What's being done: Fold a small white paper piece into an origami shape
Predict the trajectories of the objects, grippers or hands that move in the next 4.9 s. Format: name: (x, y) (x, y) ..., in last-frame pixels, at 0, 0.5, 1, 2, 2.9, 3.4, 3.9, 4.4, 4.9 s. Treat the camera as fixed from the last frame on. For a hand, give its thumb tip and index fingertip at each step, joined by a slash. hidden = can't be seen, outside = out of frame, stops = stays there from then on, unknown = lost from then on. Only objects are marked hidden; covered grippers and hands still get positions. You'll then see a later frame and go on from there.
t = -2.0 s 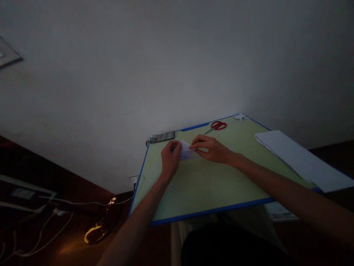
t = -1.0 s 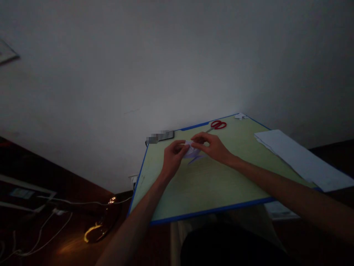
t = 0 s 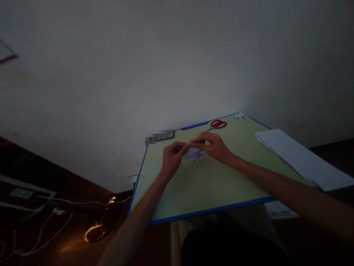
right hand: (192, 145)/(191, 144) (191, 145)/(191, 145) (193, 146)/(190, 145) (192, 145)/(191, 146) (192, 150)/(192, 146) (193, 146)/(192, 148) (195, 154)/(196, 154) (195, 157)/(200, 158) (196, 150)/(199, 154)

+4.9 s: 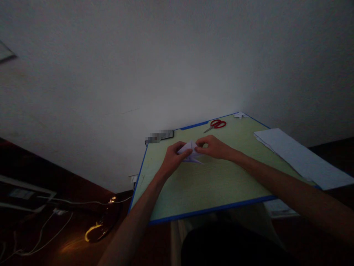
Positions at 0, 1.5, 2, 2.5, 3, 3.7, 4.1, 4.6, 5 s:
small folded white paper: (191, 151) (191, 155) (192, 156) (192, 156) (191, 154) (184, 146) (187, 142) (188, 146) (189, 146)
left hand: (193, 150)/(191, 149) (193, 155)/(190, 156) (194, 156)/(190, 157) (194, 155)/(190, 156) (195, 152)/(193, 154) (189, 144)/(189, 143) (189, 144)/(185, 143) (191, 147)/(188, 146) (191, 146)/(184, 138)
right hand: (196, 149)/(198, 153) (196, 155)/(194, 155) (199, 155)/(195, 158) (194, 150)/(195, 150) (192, 145)/(195, 146) (190, 150)/(185, 140) (191, 145)/(189, 144) (190, 147)/(189, 145) (190, 144)/(192, 145)

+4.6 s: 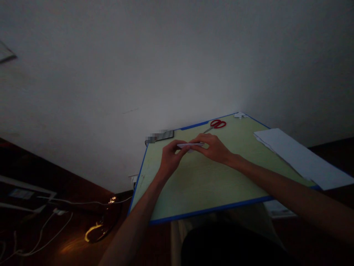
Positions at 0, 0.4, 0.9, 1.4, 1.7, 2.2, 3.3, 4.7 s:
small folded white paper: (189, 146) (189, 146) (190, 146) (190, 143) (196, 150) (195, 150) (186, 149) (186, 149)
left hand: (191, 147)/(188, 146) (191, 146)/(184, 138) (192, 147)/(187, 152) (192, 147)/(190, 150) (195, 151)/(192, 155) (193, 148)/(191, 154) (187, 143)/(187, 145) (188, 143)/(188, 144)
right hand: (190, 147)/(189, 146) (190, 144)/(192, 145) (191, 143)/(193, 143) (192, 144)/(192, 141) (193, 142)/(189, 135) (194, 142)/(191, 135) (193, 150)/(189, 150) (192, 149)/(186, 144)

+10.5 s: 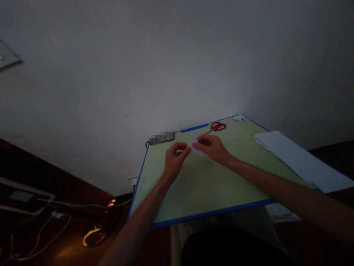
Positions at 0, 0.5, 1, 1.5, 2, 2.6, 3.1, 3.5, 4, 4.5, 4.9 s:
left hand: (191, 148)/(189, 147) (193, 150)/(191, 152) (193, 149)/(192, 152) (194, 152)/(193, 154) (193, 150)/(192, 152) (190, 148)/(189, 151) (194, 149)/(192, 149) (193, 149)/(192, 150) (192, 147)/(191, 147) (192, 148)/(190, 150) (190, 147)/(186, 151)
right hand: (192, 145)/(195, 146) (194, 151)/(196, 152) (194, 150)/(195, 151) (196, 151)/(198, 152) (198, 150)/(196, 151) (199, 145)/(193, 146) (192, 144)/(195, 148) (193, 144)/(195, 149) (192, 146)/(193, 148) stops

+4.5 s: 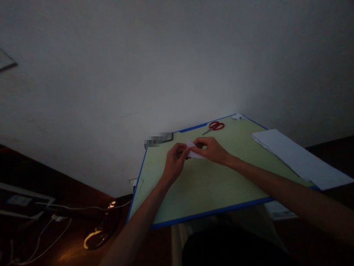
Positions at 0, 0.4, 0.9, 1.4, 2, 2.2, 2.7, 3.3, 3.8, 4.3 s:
small folded white paper: (192, 150) (191, 150) (189, 148) (191, 148) (187, 145) (189, 145) (190, 147) (191, 148) (190, 150) (187, 148)
left hand: (191, 148)/(188, 150) (189, 147)/(185, 151) (187, 145)/(183, 148) (190, 147)/(188, 148) (186, 146)/(181, 144) (192, 150)/(183, 141) (193, 150)/(193, 151) (193, 150)/(193, 151) (192, 148)/(193, 151) (190, 147)/(189, 148)
right hand: (191, 148)/(193, 151) (190, 148)/(191, 150) (189, 148)/(191, 150) (189, 146)/(193, 150) (190, 150)/(187, 142) (193, 144)/(191, 135) (193, 146)/(187, 134) (193, 146)/(188, 136) (192, 147)/(187, 144) (192, 147)/(185, 144)

